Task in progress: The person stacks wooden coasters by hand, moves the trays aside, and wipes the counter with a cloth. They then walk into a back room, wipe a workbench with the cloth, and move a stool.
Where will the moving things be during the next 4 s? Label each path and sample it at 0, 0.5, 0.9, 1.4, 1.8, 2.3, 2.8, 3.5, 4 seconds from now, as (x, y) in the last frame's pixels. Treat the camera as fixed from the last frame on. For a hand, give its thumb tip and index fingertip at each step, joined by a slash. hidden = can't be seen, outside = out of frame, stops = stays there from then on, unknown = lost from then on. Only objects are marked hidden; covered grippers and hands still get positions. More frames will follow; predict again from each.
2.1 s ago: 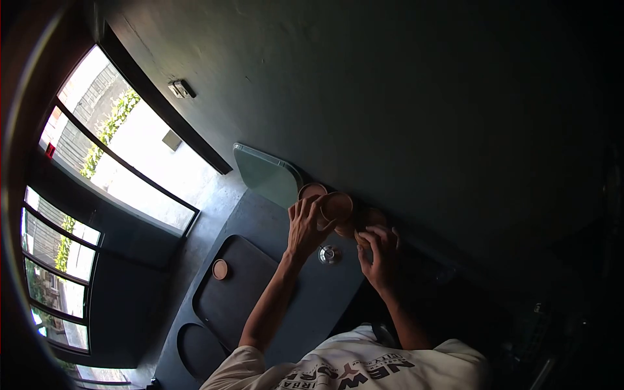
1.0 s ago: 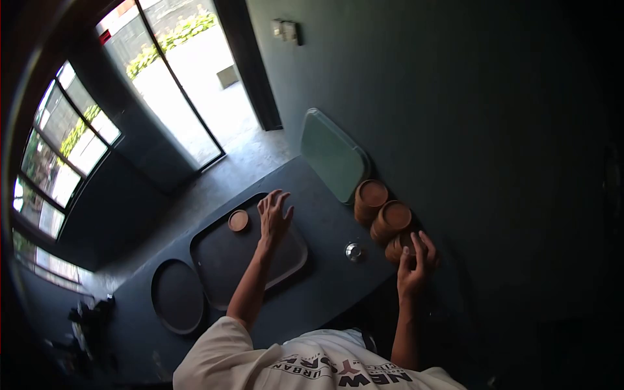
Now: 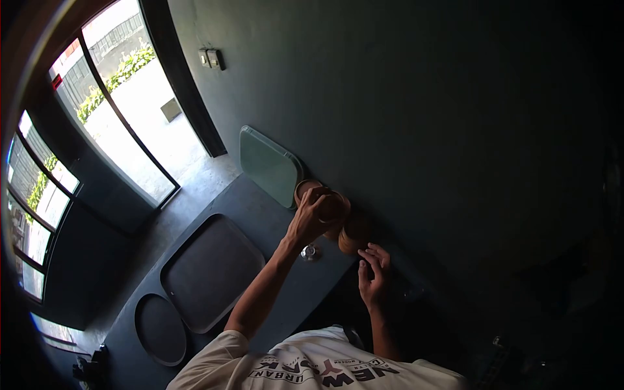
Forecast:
round tray: (160, 330) (160, 330) (160, 330) (171, 326) (141, 323) (155, 239) (235, 174) (263, 168) (264, 168)
left hand: (339, 220)/(336, 196) (344, 222)/(337, 194) (211, 294)/(199, 288) (171, 360)/(165, 366) (118, 341)/(110, 340) (114, 236)/(101, 214) (223, 146)/(223, 149) (264, 170)/(248, 164) (196, 266)/(179, 262)
right hand: (362, 261)/(360, 253) (373, 251)/(369, 245) (277, 277)/(267, 270) (191, 333)/(177, 332) (216, 356)/(204, 353) (173, 312)/(154, 278) (249, 196)/(250, 179) (276, 156)/(282, 141) (244, 268)/(242, 249)

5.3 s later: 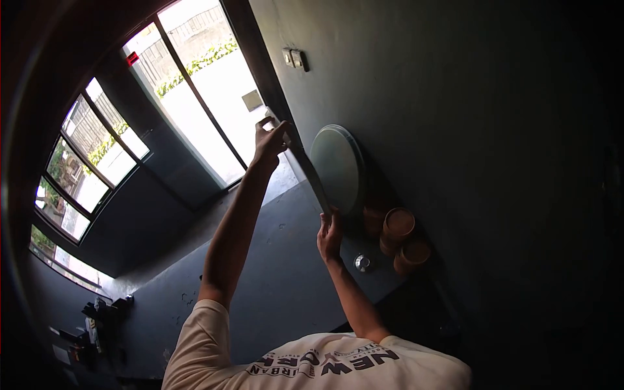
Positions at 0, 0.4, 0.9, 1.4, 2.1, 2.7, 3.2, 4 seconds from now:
large rectangular tray: (303, 164) (334, 161) (341, 166) (331, 169) stops
left hand: (290, 124)/(271, 118) (334, 108)/(309, 107) (310, 124)/(309, 128) (255, 351)/(250, 342) (250, 355)/(250, 350) outside outside outside
right hand: (323, 214)/(325, 205) (333, 208)/(360, 195) (311, 260)/(312, 240) (305, 306)/(296, 299) (293, 321)/(294, 307) (218, 314)/(212, 297) (197, 298)/(186, 283) (187, 369)/(189, 370)

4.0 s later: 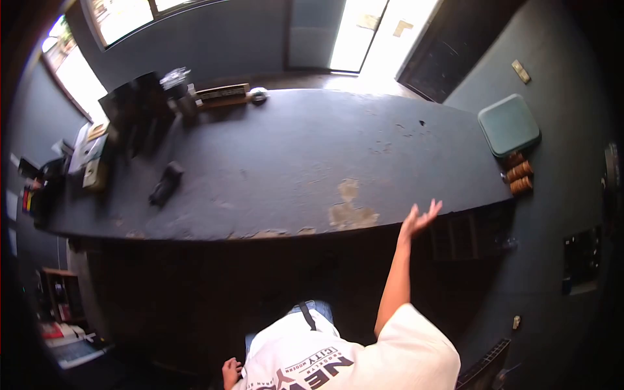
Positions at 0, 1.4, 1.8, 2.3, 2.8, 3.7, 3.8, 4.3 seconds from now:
yellow and gray cloth: (167, 183) (99, 211) (126, 171) (263, 138) (137, 215) (177, 269) (202, 275) (344, 331)
left hand: (234, 359)/(234, 357) (140, 338)/(143, 339) (79, 280)/(82, 278) (148, 334)/(152, 335) (124, 269)/(129, 268) (174, 270)/(188, 267) (200, 286)/(212, 282) (301, 312)/(305, 305)
right hand: (415, 207)/(439, 204) (106, 225)/(97, 212) (135, 181)/(123, 171) (254, 140)/(261, 125) (146, 225)/(134, 216) (182, 283)/(193, 268) (210, 295)/(219, 284) (367, 354)/(365, 348)

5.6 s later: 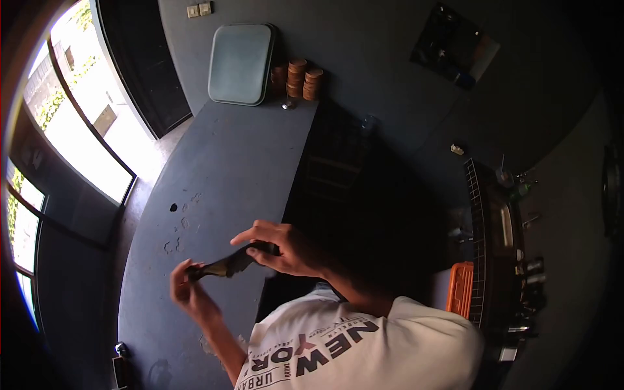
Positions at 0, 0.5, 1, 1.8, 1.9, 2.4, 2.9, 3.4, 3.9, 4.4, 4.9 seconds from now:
yellow and gray cloth: (228, 263) (290, 169) (336, 161) (367, 199) (361, 202) (345, 192) (315, 213) (232, 183) (206, 141) (173, 212) (183, 155)
left hand: (194, 269)/(192, 261) (260, 150)/(257, 147) (324, 150)/(330, 151) (358, 195)/(360, 190) (354, 194)/(357, 191) (308, 173)/(312, 166) (241, 233)/(250, 187) (187, 218)/(173, 211) (219, 271)/(202, 266) (206, 296)/(195, 307) (202, 288)/(194, 299)
right hand: (248, 257)/(240, 246) (272, 139)/(272, 132) (338, 146)/(339, 142) (374, 199)/(372, 196) (369, 200)/(368, 197) (384, 183)/(379, 176) (353, 205)/(340, 175) (235, 171)/(232, 149) (198, 157)/(195, 141) (175, 206)/(167, 204) (167, 174)/(164, 160)

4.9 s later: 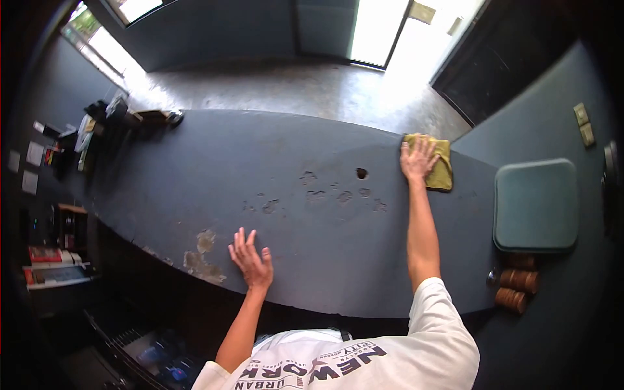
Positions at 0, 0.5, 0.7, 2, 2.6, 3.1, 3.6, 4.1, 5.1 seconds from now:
yellow and gray cloth: (431, 162) (209, 206) (304, 254) (115, 236) (81, 238) (59, 259) (53, 236) (51, 231) (39, 189)
left hand: (266, 247)/(251, 232) (235, 265)/(218, 246) (205, 307)/(194, 289) (169, 328)/(173, 329) (78, 251)/(77, 245) (62, 263)/(60, 264) (53, 246)/(52, 245) (47, 230)/(48, 232) (42, 196)/(41, 195)
right hand: (403, 144)/(419, 134) (211, 222)/(206, 201) (294, 265)/(306, 247) (123, 246)/(112, 235) (83, 240)/(79, 235) (58, 251)/(56, 251) (54, 225)/(54, 224) (35, 183)/(34, 182) (37, 183)/(36, 183)

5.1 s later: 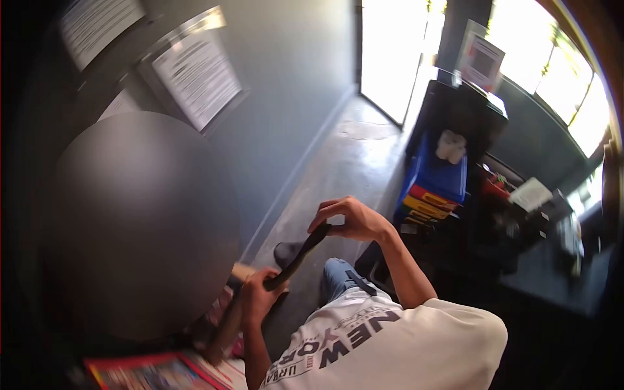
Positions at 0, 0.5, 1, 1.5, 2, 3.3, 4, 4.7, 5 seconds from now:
yellow and gray cloth: (298, 257) (312, 133) (348, 98) (420, 65) (476, 76) (564, 153) (592, 187) (603, 203) (605, 210)
left hand: (286, 281)/(276, 276) (269, 149)/(268, 152) (328, 84)/(332, 89) (404, 54)/(407, 56) (464, 65)/(466, 66) (562, 138)/(562, 138) (591, 174)/(591, 175) (600, 191)/(600, 190) (603, 199)/(603, 198)
right hand: (324, 233)/(310, 228) (323, 101)/(324, 109) (369, 98)/(365, 103) (433, 80)/(433, 84) (485, 87)/(492, 87) (569, 169)/(570, 170) (593, 200)/(594, 202) (605, 216)/(605, 216) unknown

